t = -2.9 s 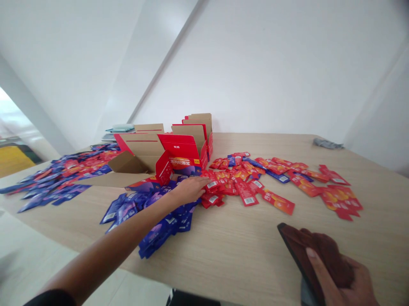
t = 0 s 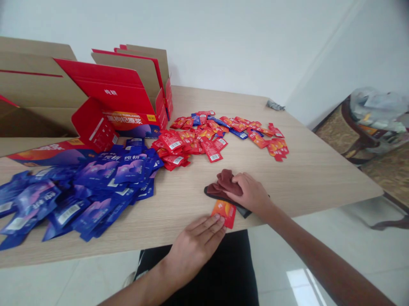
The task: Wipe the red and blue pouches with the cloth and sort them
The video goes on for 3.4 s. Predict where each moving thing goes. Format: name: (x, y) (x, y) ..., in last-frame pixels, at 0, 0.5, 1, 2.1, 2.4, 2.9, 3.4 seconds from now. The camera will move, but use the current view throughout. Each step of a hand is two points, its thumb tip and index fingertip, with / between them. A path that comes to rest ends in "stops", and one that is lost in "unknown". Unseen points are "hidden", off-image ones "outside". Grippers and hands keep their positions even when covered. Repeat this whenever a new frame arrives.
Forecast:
brown cloth: (225, 187) (221, 210) (260, 171) (265, 178) (265, 178) (261, 180) (220, 182)
red pouch: (224, 211) (231, 189) (225, 203) (216, 201) (215, 200) (218, 200) (216, 205)
left hand: (217, 238)/(227, 230) (217, 237)/(225, 231) (231, 245)/(231, 227) (206, 186)/(208, 186) (233, 229)/(232, 205) (221, 245)/(220, 228) (212, 241)/(218, 229)
right hand: (228, 189)/(232, 186) (224, 217)/(229, 214) (260, 170)/(273, 169) (265, 174)/(275, 175) (265, 173)/(274, 174) (259, 177)/(271, 176) (222, 185)/(227, 179)

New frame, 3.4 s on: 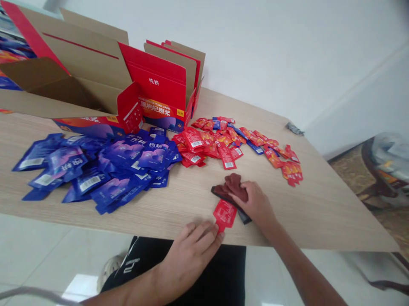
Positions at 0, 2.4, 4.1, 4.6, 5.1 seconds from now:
brown cloth: (232, 191) (273, 205) (265, 210) stops
left hand: (214, 248)/(222, 238) (195, 143)/(197, 145) (252, 151)/(254, 144) (259, 154)/(261, 148) (270, 151)/(268, 145)
right hand: (234, 194)/(239, 190) (274, 203)/(278, 206) (274, 210)/(269, 210) unknown

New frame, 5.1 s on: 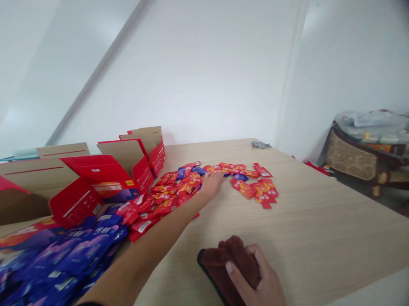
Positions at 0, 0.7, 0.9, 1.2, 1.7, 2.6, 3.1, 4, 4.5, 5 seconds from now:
brown cloth: (229, 268) (266, 262) (261, 258) (255, 262) (193, 292) outside (226, 232) (250, 250) stops
blue pouch: hidden (184, 305) (194, 299) (186, 301) outside (189, 277) (180, 304) outside (184, 303) (187, 295)
left hand: (228, 182)/(226, 176) (191, 276)/(193, 260) (197, 271)/(197, 245) outside outside outside outside outside (176, 261)/(184, 247) outside
right hand: (231, 263)/(240, 265) (269, 249)/(275, 238) (263, 249)/(271, 239) (252, 249)/(263, 244) (191, 305)/(206, 282) outside (220, 234)/(238, 225) (245, 245)/(267, 246) stops

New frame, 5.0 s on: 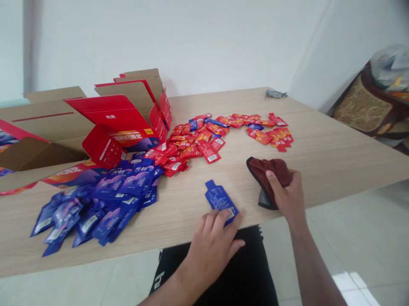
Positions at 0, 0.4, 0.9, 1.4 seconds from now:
brown cloth: (268, 178) (268, 180) (223, 187) (219, 207)
blue pouch: (221, 202) (222, 202) (219, 209) (220, 186)
left hand: (241, 243)/(242, 216) (223, 238)/(230, 227) (213, 241)/(225, 229) (212, 238)/(224, 230)
right hand: (268, 173)/(282, 173) (266, 178)/(282, 176) (225, 190)/(226, 182) (221, 215)/(224, 210)

